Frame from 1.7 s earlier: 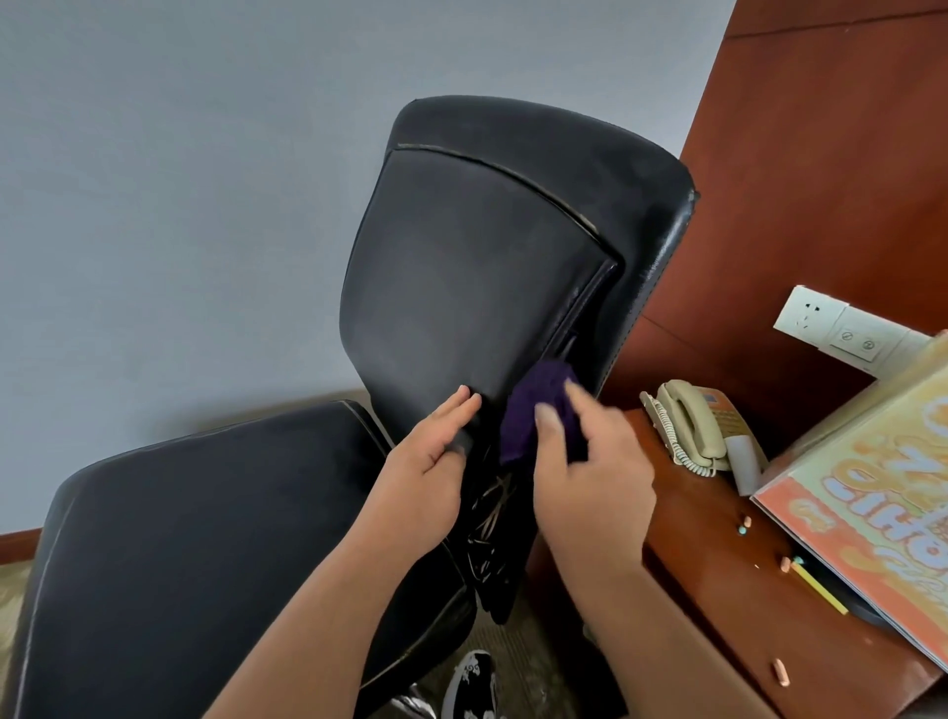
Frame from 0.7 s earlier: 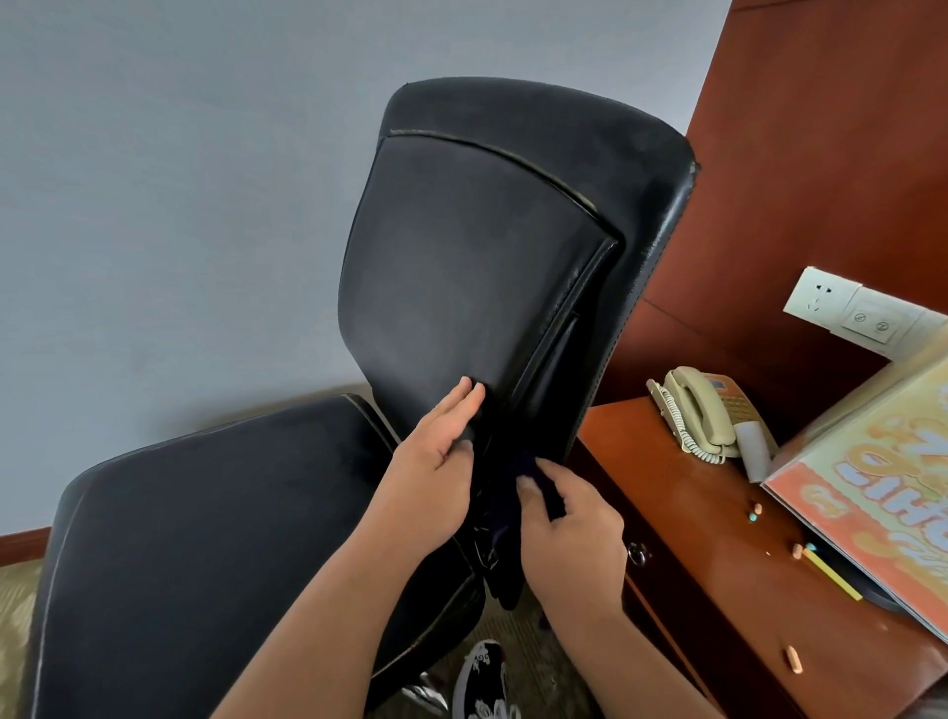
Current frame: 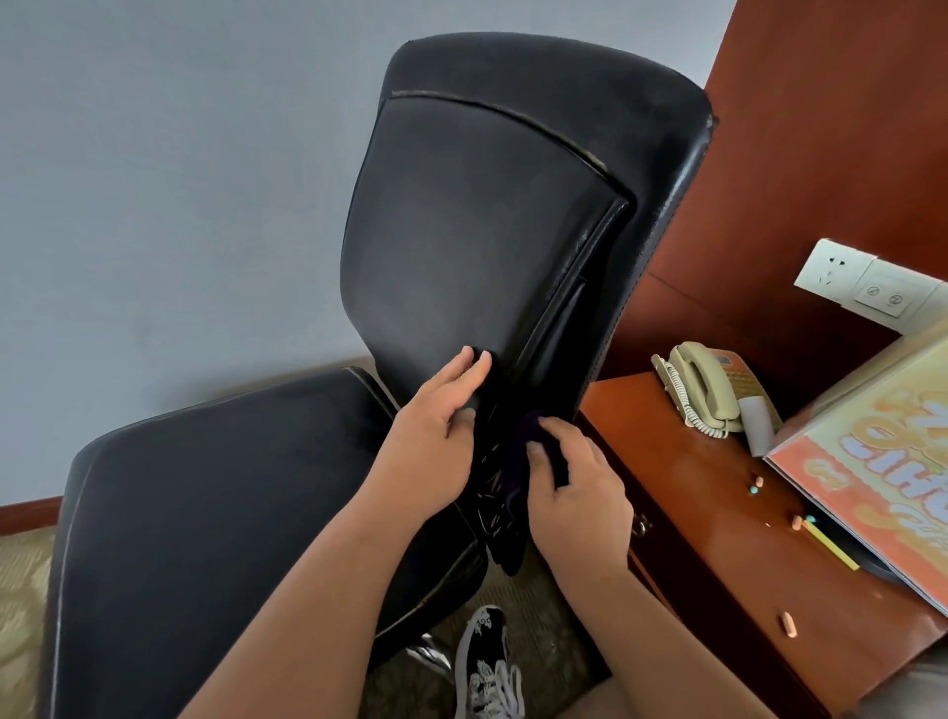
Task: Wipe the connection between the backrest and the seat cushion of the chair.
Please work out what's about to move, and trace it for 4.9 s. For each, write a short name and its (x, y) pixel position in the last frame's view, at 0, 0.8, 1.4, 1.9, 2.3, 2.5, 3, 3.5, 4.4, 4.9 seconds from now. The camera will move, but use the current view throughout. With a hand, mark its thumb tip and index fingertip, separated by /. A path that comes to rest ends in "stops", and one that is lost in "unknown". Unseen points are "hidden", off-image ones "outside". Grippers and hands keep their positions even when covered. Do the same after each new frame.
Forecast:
dark purple cloth: (526, 452) (527, 461) (504, 445) (509, 378) (488, 397) (492, 361) (466, 392) (505, 405) (490, 481) (511, 388)
left hand: (463, 409)/(485, 349) (482, 409)/(475, 353) (448, 411)/(474, 357) (454, 403)/(480, 355) (455, 410)/(481, 355) (458, 404)/(480, 355) (458, 424)/(491, 391) (455, 413)/(467, 372) (460, 409)/(473, 366) (464, 407)/(468, 369)
right hand: (534, 443)/(537, 418) (528, 452)/(531, 439) (502, 449)/(522, 420) (525, 351)/(538, 330) (482, 395)/(493, 361) (493, 346)/(497, 317) (466, 382)/(458, 383) (508, 411)/(521, 395) (480, 469)/(484, 452) (516, 381)/(523, 363)

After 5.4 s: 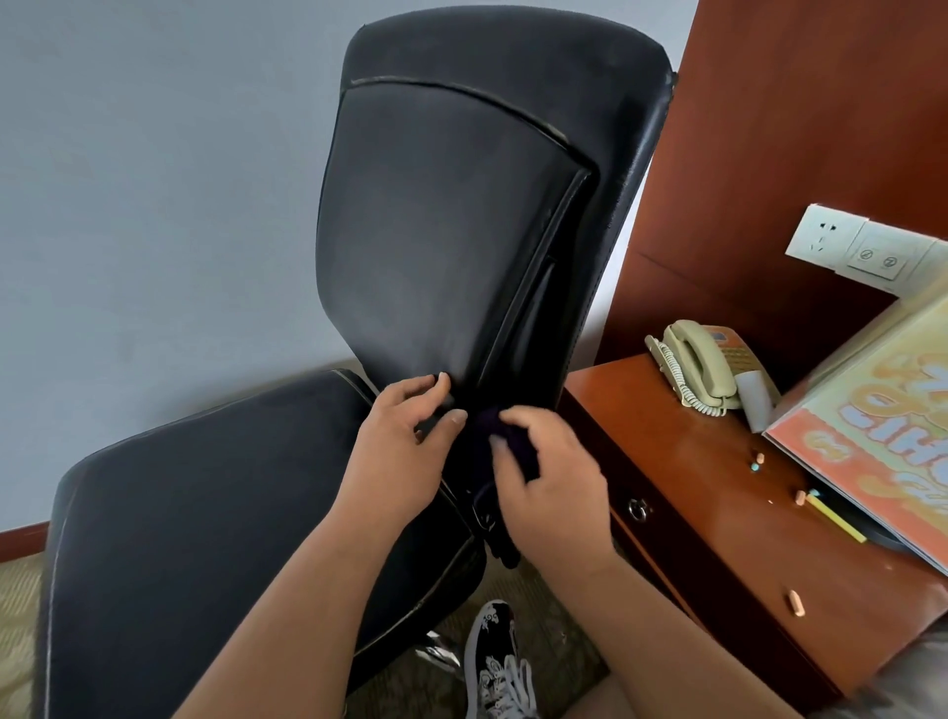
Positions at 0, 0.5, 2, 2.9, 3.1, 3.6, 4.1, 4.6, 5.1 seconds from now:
dark purple cloth: (496, 442) (501, 464) (497, 387) (481, 356) (463, 411) (507, 417) (468, 421) (477, 485) (471, 509)
left hand: (457, 411)/(444, 369) (454, 403)/(445, 368) (448, 400)/(446, 369) (407, 449)/(448, 373) (415, 442)/(445, 373) (412, 452)/(448, 377) (406, 458)/(452, 378) (417, 458)/(450, 369) (427, 439)/(443, 373)
right hand: (500, 437)/(502, 415) (502, 454)/(507, 442) (506, 374)/(514, 361) (485, 338)/(492, 310) (450, 425)/(450, 392) (511, 395)/(508, 371) (459, 437)/(458, 406) (466, 471)/(467, 450) (460, 495)/(462, 475)

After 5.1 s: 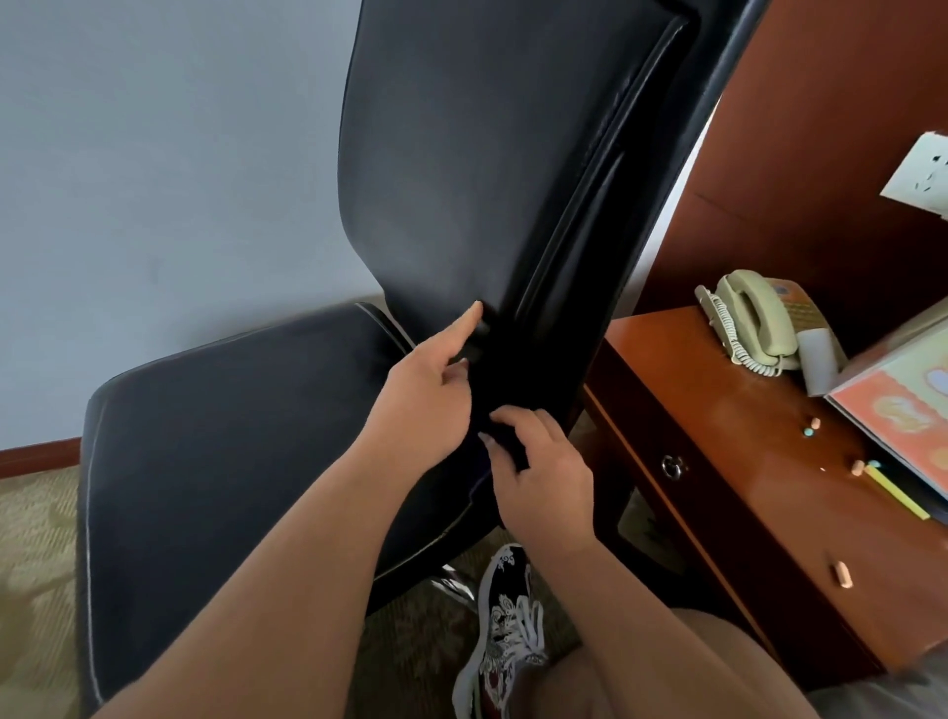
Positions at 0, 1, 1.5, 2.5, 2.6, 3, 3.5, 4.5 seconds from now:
dark purple cloth: (501, 448) (506, 461) (520, 434) (532, 403) (532, 404) (520, 444) (526, 432) (518, 453)
left hand: (459, 370)/(480, 299) (479, 353)/(473, 372) (480, 348)/(471, 368) (482, 345)/(468, 370) (482, 346)/(468, 370) (486, 368)/(474, 368) (493, 372)/(474, 370) (495, 367)/(471, 365)
right hand: (490, 432)/(494, 412) (495, 447)/(504, 439) (516, 428)/(520, 419) (533, 390)/(539, 375) (534, 390)/(544, 374) (527, 425)/(539, 421) (532, 412)/(543, 407) (526, 436)/(535, 432)

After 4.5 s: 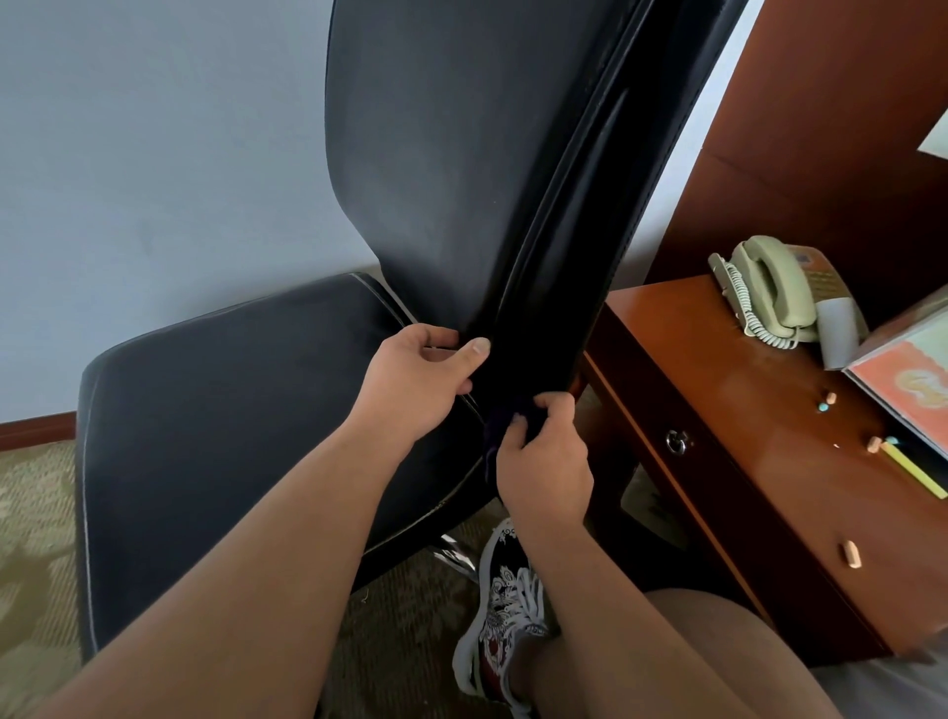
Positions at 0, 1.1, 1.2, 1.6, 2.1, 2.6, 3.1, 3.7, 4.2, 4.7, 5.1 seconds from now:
dark purple cloth: (512, 427) (482, 420) (490, 414) (511, 271) (495, 434) (509, 440) (521, 428) (508, 436) (534, 400) (531, 396) (500, 435)
left hand: (486, 337)/(463, 335) (424, 389)/(469, 336) (419, 389)/(467, 339) (417, 389)/(469, 342) (431, 384)/(466, 332) (432, 384)/(466, 326) (433, 380)/(474, 334) (452, 384)/(480, 332) (446, 401)/(469, 316) (441, 388)/(475, 298) (440, 395)/(474, 295)
right hand: (521, 410)/(530, 406) (472, 407)/(501, 398) (472, 401)/(499, 394) (515, 245)/(557, 250) (490, 426)/(509, 414) (516, 425)/(525, 405) (527, 406)/(536, 394) (516, 407)/(527, 401) (534, 375)/(543, 368) (533, 371)/(543, 369) (503, 401)/(514, 401)

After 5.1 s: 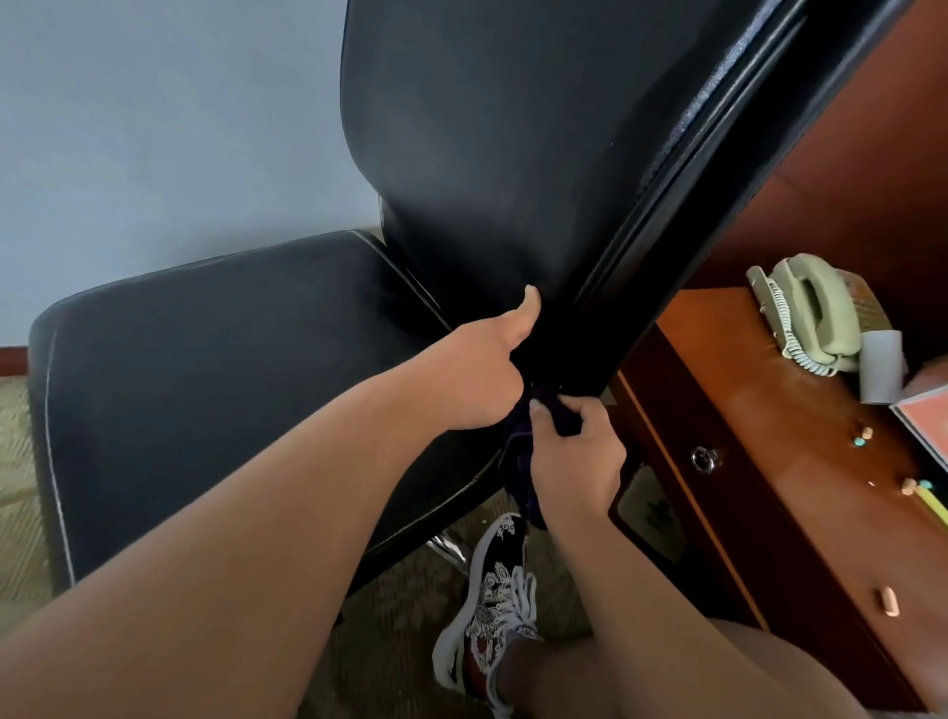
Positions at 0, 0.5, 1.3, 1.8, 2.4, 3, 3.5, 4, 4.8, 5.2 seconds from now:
dark purple cloth: (536, 434) (541, 425) (536, 466) (536, 439) (553, 454) (545, 461) (550, 395) (578, 442) stops
left hand: (486, 385)/(537, 277) (499, 354)/(533, 278) (553, 384)/(533, 387) (515, 360)/(503, 355) (535, 377)/(524, 365) (546, 400)/(535, 386) (550, 377)/(541, 374) (574, 449)/(576, 444) (559, 417)/(556, 412) (563, 381)/(551, 377)
right hand: (544, 398)/(555, 399) (554, 383)/(563, 404) (563, 425)/(548, 392) (581, 379)/(585, 366) (580, 376)/(584, 364) (583, 375)/(583, 365) stops

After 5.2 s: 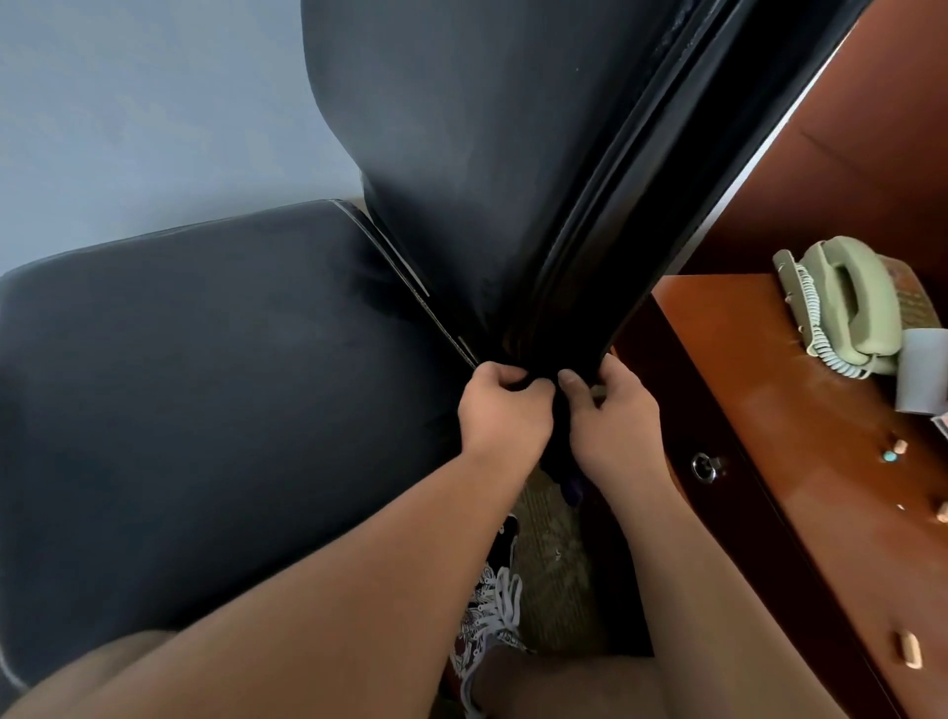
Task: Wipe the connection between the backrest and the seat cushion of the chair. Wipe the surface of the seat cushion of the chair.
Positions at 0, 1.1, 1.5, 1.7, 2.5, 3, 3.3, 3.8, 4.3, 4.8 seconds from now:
dark purple cloth: (557, 452) (549, 501) (526, 479) (511, 479) (461, 464) (418, 437) (427, 446) (431, 417) (433, 404) (426, 433)
left hand: (541, 376)/(528, 370) (553, 441)/(560, 427) (541, 454)/(522, 442) (529, 472)/(505, 462) (369, 461)/(389, 408) (364, 478)/(384, 416) (369, 473)/(386, 419) (377, 473)/(388, 420) (389, 465)/(394, 415) (372, 468)/(394, 413)
right hand: (571, 366)/(564, 350) (569, 367)/(566, 347) (565, 390)/(587, 440) (528, 412)/(509, 434) (451, 469)/(473, 442) (408, 460)/(434, 407) (408, 476)/(422, 433) (424, 430)/(435, 391) (431, 412)/(445, 389) (416, 419)/(446, 390)

